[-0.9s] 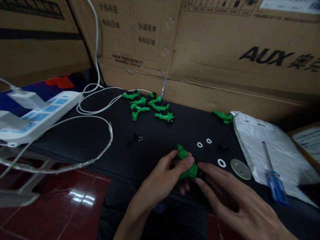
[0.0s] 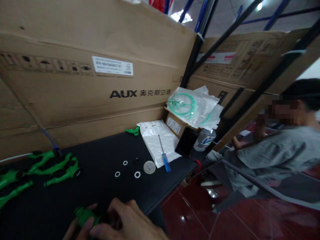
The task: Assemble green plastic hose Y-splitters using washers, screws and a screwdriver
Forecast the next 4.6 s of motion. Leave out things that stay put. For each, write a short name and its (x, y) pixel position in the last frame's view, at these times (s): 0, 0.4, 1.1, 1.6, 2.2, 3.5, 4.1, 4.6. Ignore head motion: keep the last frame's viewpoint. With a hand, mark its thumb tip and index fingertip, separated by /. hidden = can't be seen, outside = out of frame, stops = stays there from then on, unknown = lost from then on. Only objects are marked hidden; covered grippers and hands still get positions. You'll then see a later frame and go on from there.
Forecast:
green plastic Y-splitter: (87, 218) (92, 221) (78, 230) (76, 219) (78, 215) hidden hidden (97, 209)
small white washer: (118, 174) (118, 174) (118, 174) (118, 174) hidden hidden hidden (105, 216)
right hand: (96, 239)/(109, 219) (99, 236)/(105, 227) (87, 235)/(100, 237) (133, 175)/(136, 174) (110, 181)/(114, 184) unknown

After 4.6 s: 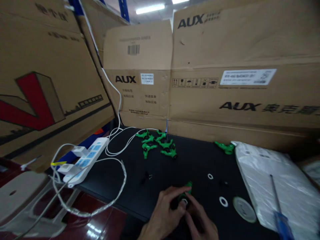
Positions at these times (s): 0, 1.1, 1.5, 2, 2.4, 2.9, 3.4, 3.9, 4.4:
green plastic Y-splitter: (186, 193) (189, 197) (189, 198) (189, 199) (191, 200) (192, 199) (192, 201) (181, 181) (182, 175)
left hand: (183, 203)/(191, 188) (187, 205)/(194, 188) (188, 202)/(195, 194) (186, 203)/(194, 194) (190, 206)/(195, 194) (187, 203)/(194, 195) (187, 204)/(196, 196) (182, 196)/(192, 184) (183, 183)/(187, 175)
right hand: (186, 210)/(186, 197) (189, 212)/(188, 198) (188, 213)/(188, 199) (188, 215)/(188, 200) (189, 215)/(188, 201) (189, 216)/(188, 202) (187, 215)/(187, 202) (198, 209)/(200, 195) (195, 210)/(192, 199)

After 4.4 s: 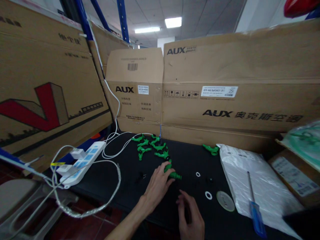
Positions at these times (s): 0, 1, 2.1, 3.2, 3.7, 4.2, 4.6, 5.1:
green plastic Y-splitter: (171, 172) (161, 164) (151, 158) stops
green plastic Y-splitter: (211, 149) (211, 149) (197, 148) (172, 189) stops
blue-handled screwdriver: (254, 203) (254, 203) (254, 203) hidden hidden hidden (211, 207) (192, 210)
small black valve handle: (141, 175) (141, 175) hidden (153, 173) (159, 183) (153, 178) (161, 180) (166, 186)
left hand: (173, 179)/(176, 172) (163, 188)/(168, 195) (162, 189)/(166, 191) (155, 177)/(154, 168) (161, 191)/(161, 176) (154, 180)/(155, 172) (163, 184)/(162, 176) (169, 192)/(171, 185)
right hand: (182, 201)/(180, 192) (159, 168)/(168, 155) (195, 150)/(196, 146) unknown

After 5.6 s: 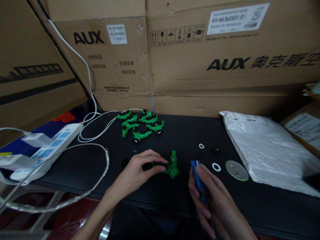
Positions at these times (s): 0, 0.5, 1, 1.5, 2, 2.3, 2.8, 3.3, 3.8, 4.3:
green plastic Y-splitter: (172, 167) (171, 167) (170, 168) (171, 169) (168, 171) (168, 173) (169, 172) stops
blue-handled screwdriver: (204, 199) (191, 194) (184, 189) (184, 190) (193, 199) (194, 199) (196, 196) (209, 181) (202, 139) (193, 130)
small black valve handle: (161, 165) (158, 165) (156, 166) (159, 168) hidden hidden hidden hidden (156, 167) (154, 166)
small silver screw: (135, 156) (135, 156) (135, 156) (135, 156) (135, 156) (135, 156) (161, 162) (165, 162) (165, 166) (166, 165)
left hand: (164, 169)/(169, 164) (165, 169)/(169, 166) (165, 172)/(165, 168) (160, 169)/(165, 161) (134, 151)/(136, 151) (134, 149)/(134, 153) (159, 163)/(161, 163) (161, 165)/(168, 161) (161, 171)/(168, 163) (164, 169)/(168, 167)
right hand: (195, 166)/(191, 177) (177, 167)/(173, 170) (173, 169)/(168, 171) (172, 170)/(168, 172) (180, 170)/(173, 169) (183, 168)/(174, 167) (188, 165)/(177, 166) (207, 146)/(189, 147) (238, 79)/(209, 113) (242, 47)/(202, 100)

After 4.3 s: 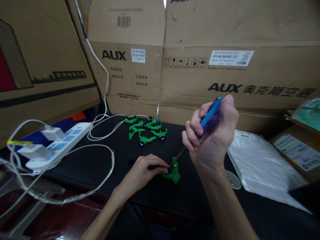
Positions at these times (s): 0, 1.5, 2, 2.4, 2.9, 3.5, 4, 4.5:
blue-handled screwdriver: (195, 137) (196, 139) (194, 141) (196, 140) (185, 136) (179, 137) (178, 138) (180, 140)
small silver screw: (169, 167) (170, 168) (171, 169) (171, 168) (170, 169) (174, 169) (173, 171) (173, 174)
left hand: (167, 170)/(171, 169) (170, 173)/(173, 171) (171, 173)/(174, 171) (171, 173)/(173, 171) (171, 177)/(173, 171) stops
right hand: (229, 90)/(206, 115) (233, 95)/(205, 121) (227, 100)/(203, 123) (232, 100)/(204, 123) (212, 100)/(186, 111) (189, 95)/(182, 100) (180, 99)/(189, 103) (180, 101)/(190, 107)

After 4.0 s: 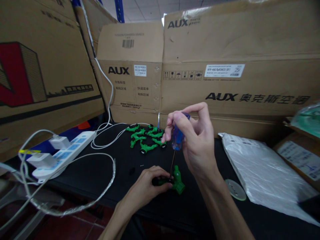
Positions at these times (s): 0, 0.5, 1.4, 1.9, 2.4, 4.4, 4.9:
blue-handled screwdriver: (175, 147) (177, 149) (171, 150) (162, 151) (166, 149) hidden (171, 151)
small silver screw: (171, 178) (171, 180) (167, 180) (154, 182) (155, 182) hidden (161, 181)
right hand: (175, 112)/(184, 116) (176, 115)/(185, 119) (166, 111)/(170, 131) (167, 114)/(160, 135) (163, 114)/(162, 126) unknown

